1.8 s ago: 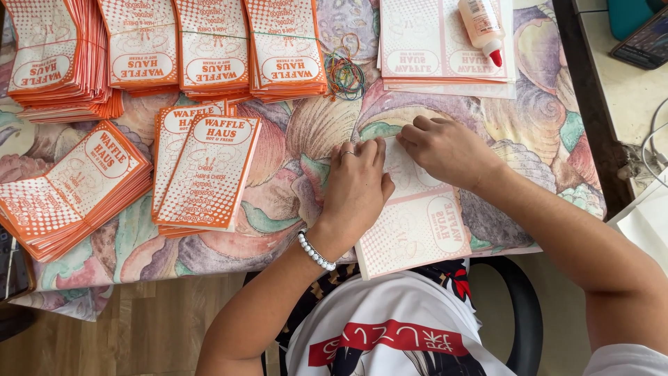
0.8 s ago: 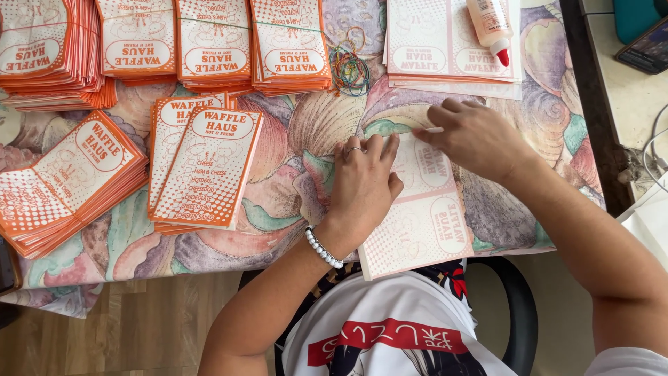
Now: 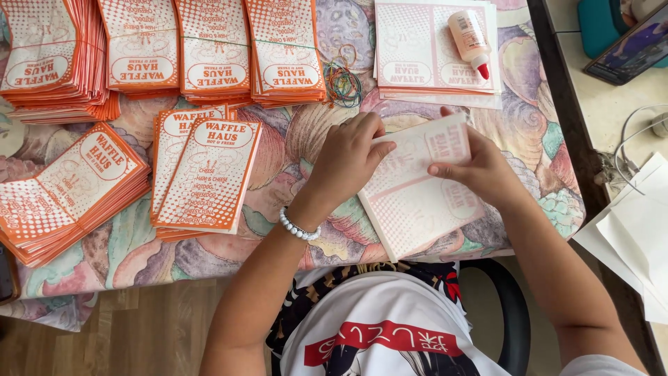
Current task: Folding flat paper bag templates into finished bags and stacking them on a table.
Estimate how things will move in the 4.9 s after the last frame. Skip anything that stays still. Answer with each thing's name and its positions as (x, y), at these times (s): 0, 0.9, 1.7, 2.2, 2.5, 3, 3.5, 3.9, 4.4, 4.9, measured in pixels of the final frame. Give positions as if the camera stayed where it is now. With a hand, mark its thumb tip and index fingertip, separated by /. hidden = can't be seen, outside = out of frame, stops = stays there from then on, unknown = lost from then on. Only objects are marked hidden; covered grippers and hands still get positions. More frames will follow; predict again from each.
orange-printed paper bag sheets: (420, 186) (444, 173) (392, 205) (407, 191) (400, 198) (391, 205) (390, 212) (368, 181) (355, 172) (377, 159)
left hand: (394, 143)/(382, 137) (370, 181)/(372, 174) (364, 165)/(375, 126) (364, 190)/(361, 167) (361, 186)/(358, 169) (351, 186)/(346, 181) (352, 193)/(351, 185) (328, 152)/(331, 161) (308, 170)/(307, 178) (350, 191)/(350, 165)
right hand: (422, 175)/(433, 121) (458, 173)/(468, 147) (394, 205)/(384, 134) (425, 191)/(437, 120) (422, 176)/(429, 160) (437, 170)/(432, 165) (444, 178)/(435, 171) (347, 199)/(365, 171) (331, 199)/(332, 190) (373, 193)/(371, 191)

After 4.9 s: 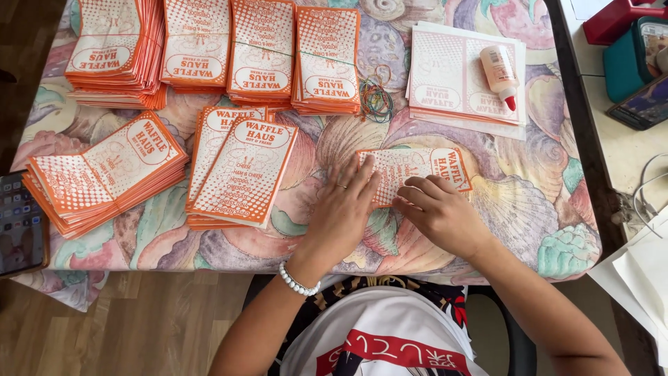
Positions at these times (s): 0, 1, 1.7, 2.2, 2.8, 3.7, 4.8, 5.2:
orange-printed paper bag sheets: (407, 173) (404, 173) (403, 173) (400, 171) (403, 170) (297, 132) (244, 147) (244, 147)
orange-printed paper bag sheets: (464, 75) (464, 75) (464, 75) (464, 75) (464, 75) (464, 75) (475, 66) (470, 67)
left hand: (378, 202)/(380, 177) (377, 194)/(383, 166) (371, 197)/(379, 163) (372, 199)/(381, 165) (372, 202)/(368, 152) (248, 167)/(245, 149) (421, 69)/(425, 58) (431, 115)/(433, 100)
right hand: (400, 205)/(398, 204) (418, 198)/(412, 197) (416, 153)/(418, 146) (416, 193)/(417, 164) (432, 156)/(428, 136) (433, 97)/(435, 69) (448, 101)/(450, 100) (461, 85)/(475, 82)

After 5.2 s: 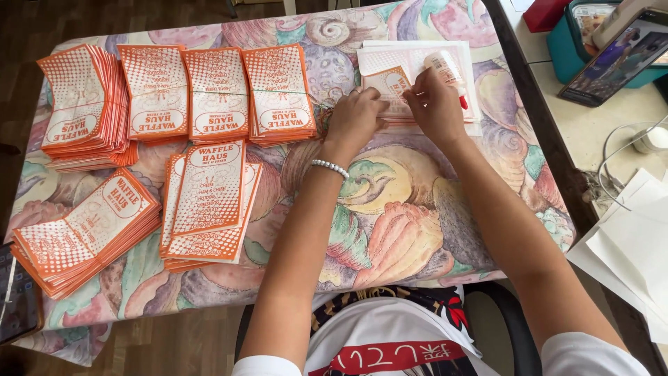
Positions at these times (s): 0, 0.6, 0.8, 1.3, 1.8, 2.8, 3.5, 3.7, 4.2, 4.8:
orange-printed paper bag sheets: (412, 76) (410, 78) (406, 78) (411, 76) (406, 76) (391, 110) (370, 176) stops
glue bottle with red cap: (444, 73) (444, 73) (444, 73) (444, 73) (444, 73) (433, 80) (435, 81) (438, 86) stops
left hand: (387, 125)/(387, 111) (387, 105)/(383, 92) (377, 115)/(365, 96) (384, 120)/(381, 117) (386, 114)/(384, 109) (369, 93)/(359, 84) (333, 168)/(316, 154) (320, 170)/(314, 164) (305, 174)/(295, 173) (291, 179)/(301, 177)
right hand: (406, 95)/(417, 90) (390, 109)/(396, 105) (397, 104)/(402, 102) (403, 102)/(407, 97) (389, 114)/(397, 101) (428, 99)/(443, 61) (409, 168)/(431, 89) (418, 155)/(435, 133) (416, 163)/(445, 120) (419, 169)/(455, 123)

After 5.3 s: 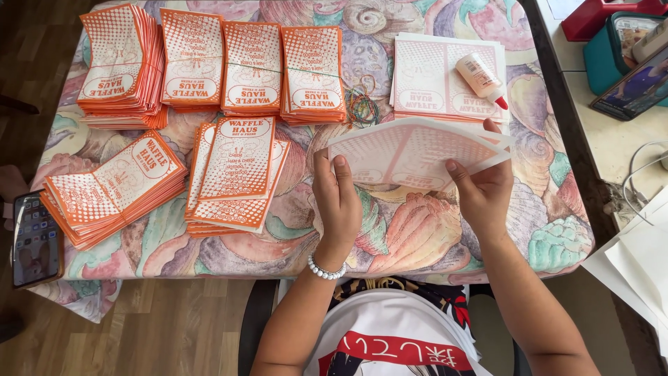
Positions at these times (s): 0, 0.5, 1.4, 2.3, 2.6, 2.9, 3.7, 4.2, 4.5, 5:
left hand: (333, 158)/(344, 156) (331, 160)/(341, 159) (334, 159)/(345, 156) (336, 155)/(348, 162) (336, 160)/(347, 168) (339, 164)/(347, 152) (330, 159)/(340, 163) (330, 160)/(340, 158) (331, 160)/(344, 159) (332, 160)/(342, 172)
right hand: (449, 160)/(493, 119) (448, 158)/(488, 117) (448, 158)/(467, 146) (454, 126)/(520, 70) (413, 115)/(413, 116) (417, 126)/(411, 132) (442, 168)/(468, 93) (440, 157)/(462, 118) (429, 154)/(442, 139) (421, 139)/(430, 112)

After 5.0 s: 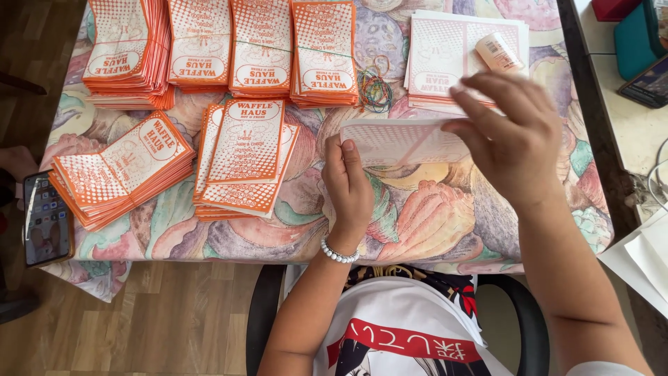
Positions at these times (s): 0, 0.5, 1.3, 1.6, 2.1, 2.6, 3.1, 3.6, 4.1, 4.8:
orange-printed paper bag sheets: (423, 143) (422, 203) stops
left hand: (345, 144)/(354, 157) (347, 169)/(345, 151) (353, 154)/(362, 146) (360, 150)/(369, 155) (354, 150)/(365, 153) (361, 157)/(367, 162) (359, 159)/(366, 163) (362, 158)/(365, 161) (364, 160)/(367, 159) (382, 175)/(398, 144)
right hand: (441, 122)/(453, 93) (434, 146)/(427, 137) (417, 147)/(413, 143) (425, 148)/(424, 150) (412, 150)/(419, 154) (416, 158)/(422, 166) (411, 162)/(402, 158) (411, 158)/(392, 157) (411, 161)/(394, 156) (409, 166)/(408, 162)

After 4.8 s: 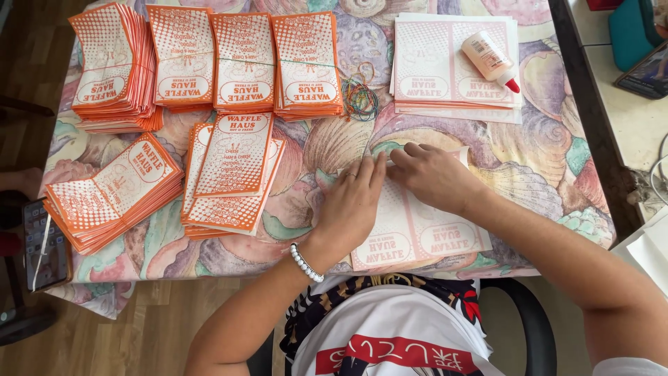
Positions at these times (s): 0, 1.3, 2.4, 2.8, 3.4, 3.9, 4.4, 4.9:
left hand: (368, 187)/(383, 155) (385, 194)/(384, 164) (403, 192)/(399, 159) (407, 193)/(405, 157) (414, 186)/(418, 153) (414, 188)/(417, 155) (413, 188)/(416, 156) (411, 173)/(410, 159)
right hand: (397, 175)/(396, 171) (418, 166)/(416, 164) (431, 160)/(434, 163) (447, 155)/(451, 158) (448, 156)/(456, 164) (456, 155)/(457, 162) (462, 151)/(432, 155) (482, 156)/(461, 153)

